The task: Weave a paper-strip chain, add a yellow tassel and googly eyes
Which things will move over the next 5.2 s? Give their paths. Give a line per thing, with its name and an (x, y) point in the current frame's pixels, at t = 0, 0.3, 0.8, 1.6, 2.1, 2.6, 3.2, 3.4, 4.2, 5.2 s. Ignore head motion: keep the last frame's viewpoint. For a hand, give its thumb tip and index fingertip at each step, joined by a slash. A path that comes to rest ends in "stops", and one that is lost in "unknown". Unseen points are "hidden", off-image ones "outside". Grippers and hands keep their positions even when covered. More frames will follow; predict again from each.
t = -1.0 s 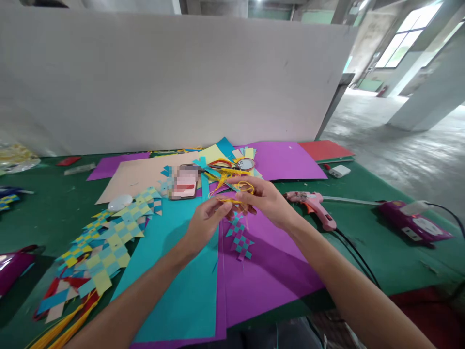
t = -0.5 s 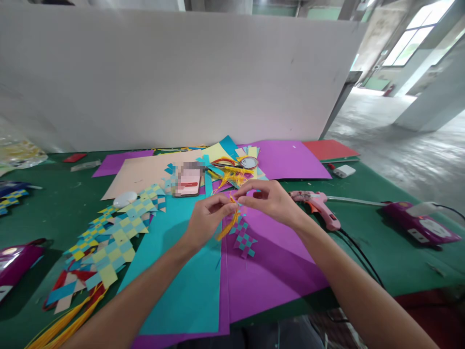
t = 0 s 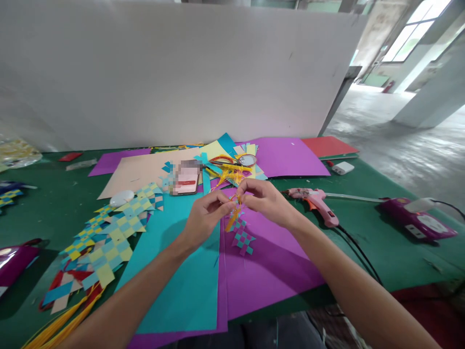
yellow tassel with cord loop: (234, 215) (233, 219) (235, 214) (234, 220) (234, 222) (235, 222) (236, 224) (238, 224) (242, 221) (239, 219)
left hand: (235, 203)/(231, 212) (237, 206)/(229, 217) (237, 206)/(230, 216) (240, 211)/(231, 220) (243, 212)/(233, 221) (242, 211)/(233, 221) (242, 213)/(234, 222) (242, 213)/(233, 223) (240, 210)/(238, 221) (238, 206)/(235, 212)
right hand: (243, 200)/(241, 202) (247, 191)/(241, 192) (245, 199)/(245, 202) (239, 207)/(241, 210) (241, 207)/(244, 212) (241, 206)/(240, 208) (242, 210)/(241, 212) (241, 208)/(244, 209) (252, 190)/(248, 196) (241, 203)/(240, 205)

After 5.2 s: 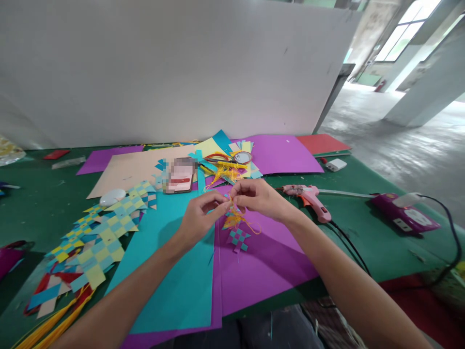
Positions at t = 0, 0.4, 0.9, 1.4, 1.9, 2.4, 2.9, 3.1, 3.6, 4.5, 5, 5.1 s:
yellow tassel with cord loop: (233, 216) (232, 216) (230, 213) (230, 203) (228, 207) (230, 214) (231, 217) (220, 214) (223, 211) (216, 207) (209, 193) (210, 195)
left hand: (232, 204)/(229, 210) (229, 201)/(226, 209) (224, 204)/(222, 210) (226, 197)/(226, 198) (219, 193)/(217, 201) (232, 200)/(228, 205) (218, 190)/(215, 199) (218, 189)/(218, 198) (215, 188)/(216, 204) (225, 194)/(222, 187) (212, 186)/(206, 180) (214, 187)/(210, 180)
right hand: (235, 201)/(234, 202) (235, 206)/(237, 208) (238, 202)/(244, 203) (235, 198)/(241, 199) (236, 202)/(242, 204) (237, 201)/(240, 203) (235, 208)/(239, 209) (231, 208)/(235, 205) (232, 219)/(231, 219) (229, 204)/(231, 206) (230, 188)/(236, 193) (230, 187)/(234, 191)

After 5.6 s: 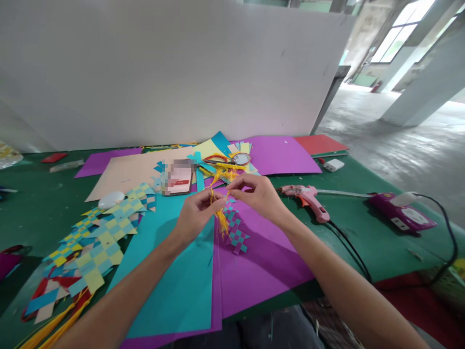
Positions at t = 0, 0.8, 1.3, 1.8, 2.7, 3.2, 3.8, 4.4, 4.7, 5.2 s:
yellow tassel with cord loop: (220, 214) (218, 215) (220, 217) (219, 217) (217, 200) (224, 198) (223, 204) (234, 191) (232, 197) (231, 205)
left hand: (227, 201)/(224, 205) (217, 193)/(215, 201) (220, 197)/(218, 204) (218, 194)/(217, 201) (206, 185)/(213, 193) (207, 187)/(215, 195) (221, 198)/(225, 187) (210, 188)/(212, 181) (218, 192)/(223, 190) (228, 202)/(226, 204)
right hand: (230, 192)/(228, 192) (237, 182)/(240, 189) (228, 200)/(235, 203) (240, 174)/(243, 183) (234, 204)/(228, 204) (230, 191)/(234, 195) (222, 198)/(225, 203) (242, 186)/(245, 188) (237, 191)/(240, 193) (241, 187)/(243, 188)

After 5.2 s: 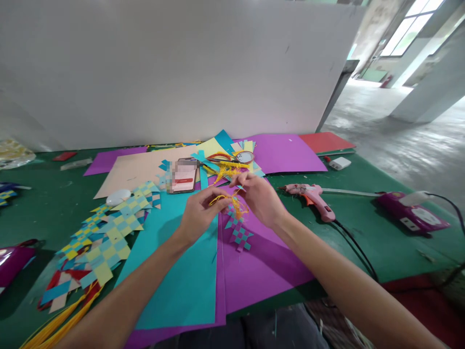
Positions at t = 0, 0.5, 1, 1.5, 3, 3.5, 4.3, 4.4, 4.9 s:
yellow tassel with cord loop: (235, 203) (228, 202) (223, 198) (221, 207) (223, 214) (224, 217) (223, 216) (228, 228) (224, 215)
left hand: (232, 200)/(229, 201) (225, 193)/(225, 198) (223, 189)/(222, 193) (221, 189)/(220, 195) (228, 198)/(225, 210) (227, 201)/(225, 212) (230, 203)/(225, 215) (233, 208)/(230, 219) (225, 196)/(222, 209)
right hand: (245, 185)/(247, 186) (232, 195)/(233, 196) (228, 213)/(239, 216) (230, 202)/(236, 212) (231, 200)/(232, 197) (255, 165)/(256, 173) (248, 178)/(244, 184) (267, 164)/(263, 169) (251, 174)/(252, 183)

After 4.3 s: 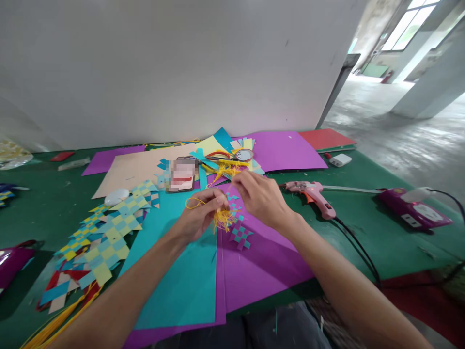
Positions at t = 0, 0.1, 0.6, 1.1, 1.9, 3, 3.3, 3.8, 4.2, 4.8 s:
yellow tassel with cord loop: (221, 215) (227, 227) (223, 214) (221, 208) (224, 196) (221, 197) (220, 195) (226, 207) (226, 204) (222, 200)
left hand: (228, 202)/(223, 214) (231, 206)/(229, 218) (223, 195)/(220, 208) (220, 190)/(219, 202) (224, 193)/(222, 187) (215, 189)/(215, 189) (213, 187)/(212, 187) (225, 197)/(226, 198) (220, 197)/(220, 198) (217, 193)/(218, 188)
right hand: (247, 176)/(243, 182) (265, 161)/(262, 167) (249, 172)/(251, 181) (243, 180)/(239, 181) (233, 189)/(235, 195) (245, 184)/(245, 188) (243, 183)/(239, 183) (240, 187)/(242, 195) (275, 161)/(272, 167) (240, 185)/(232, 182)

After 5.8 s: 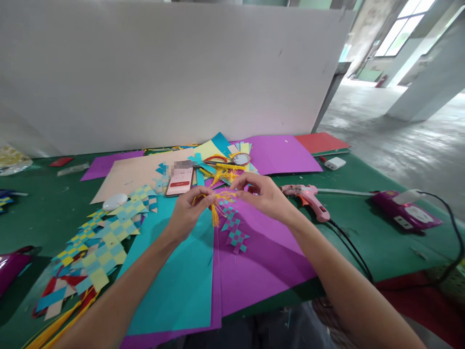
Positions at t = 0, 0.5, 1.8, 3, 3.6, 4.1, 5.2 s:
yellow tassel with cord loop: (215, 208) (215, 209) (219, 203) (226, 206) (227, 203) (222, 205) (224, 208)
left hand: (215, 196)/(214, 200) (218, 197)/(217, 202) (214, 194)/(217, 196) (226, 205)/(222, 207) (223, 201)/(220, 204) (218, 203)/(216, 208) (222, 205)/(215, 203)
right hand: (238, 191)/(235, 190) (233, 191)/(235, 197) (241, 193)/(241, 194) (224, 202)/(230, 207) (231, 200)/(234, 203) (233, 199)/(237, 203) (229, 199)/(231, 203)

